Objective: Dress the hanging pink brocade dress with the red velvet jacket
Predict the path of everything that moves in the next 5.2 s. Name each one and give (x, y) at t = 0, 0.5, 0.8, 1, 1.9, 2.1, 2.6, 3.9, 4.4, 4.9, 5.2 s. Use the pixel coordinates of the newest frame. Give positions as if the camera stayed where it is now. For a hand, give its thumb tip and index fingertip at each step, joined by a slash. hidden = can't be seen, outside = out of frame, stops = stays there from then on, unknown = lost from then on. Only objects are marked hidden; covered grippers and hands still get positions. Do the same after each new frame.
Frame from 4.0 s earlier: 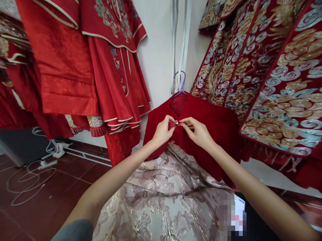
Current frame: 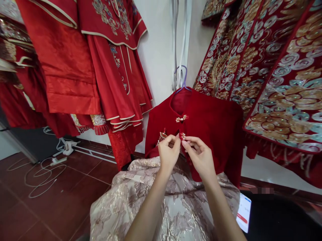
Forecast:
left hand: (181, 137)/(181, 145) (165, 129)/(161, 126) (169, 135)/(162, 132) (171, 135)/(163, 132) (170, 138)/(165, 130) (167, 135)/(165, 129) (168, 135)/(165, 130) (165, 135)/(163, 132) (172, 155)/(166, 146) (174, 154)/(169, 149) (173, 156)/(170, 151)
right hand: (185, 142)/(186, 140) (194, 141)/(195, 141) (193, 141)/(193, 141) (191, 141)/(191, 138) (172, 135)/(166, 131) (170, 135)/(167, 131) (171, 133)/(167, 130) (172, 132)/(171, 129) (178, 153)/(180, 150) (183, 155)/(186, 154) (175, 153)/(177, 152)

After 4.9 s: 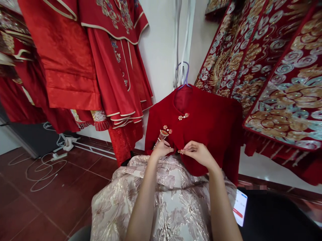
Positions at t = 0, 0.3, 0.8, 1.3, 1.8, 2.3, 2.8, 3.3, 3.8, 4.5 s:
left hand: (173, 150)/(169, 146) (172, 152)/(169, 147) (172, 149)/(170, 147) (170, 149)/(170, 148) (158, 136)/(157, 133) (166, 144)/(167, 143) (171, 149)/(170, 148) (173, 150)/(170, 147) (176, 148)/(173, 145) (168, 129)/(170, 129)
right hand: (182, 151)/(185, 150) (174, 149)/(176, 148) (174, 145)/(174, 145) (173, 145)/(173, 145) (182, 145)/(182, 143) (181, 148)/(181, 146) (175, 151)/(175, 145) (175, 151)/(175, 145) (176, 153)/(176, 146) (181, 153)/(183, 148)

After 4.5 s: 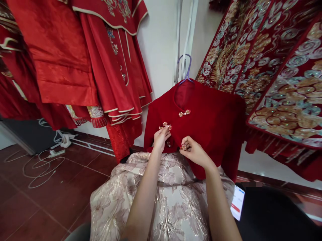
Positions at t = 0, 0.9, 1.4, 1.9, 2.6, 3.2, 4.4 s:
left hand: (168, 126)/(170, 127) (177, 117)/(177, 119) (186, 114)/(186, 109) (189, 116)/(188, 115) (187, 116)/(186, 114) (187, 114)/(187, 112) (180, 109)/(181, 107)
right hand: (182, 150)/(183, 145) (183, 149)/(186, 149) (320, 154)/(309, 148) (262, 141)/(260, 148) (215, 130)/(216, 139) (215, 129)/(216, 140) (207, 123)/(203, 125)

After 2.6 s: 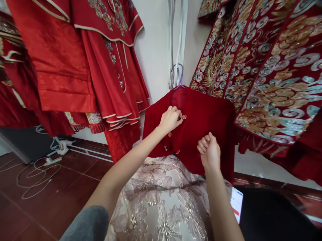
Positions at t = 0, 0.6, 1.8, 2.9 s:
red velvet jacket: (190, 129) (191, 129) (190, 129) (188, 107)
left hand: (182, 120)/(181, 119) (182, 118)/(182, 117) (175, 114)/(176, 112) (164, 99)/(159, 105)
right hand: (208, 133)/(209, 142) (207, 132)/(209, 142) (199, 126)/(196, 128) (211, 99)/(222, 97)

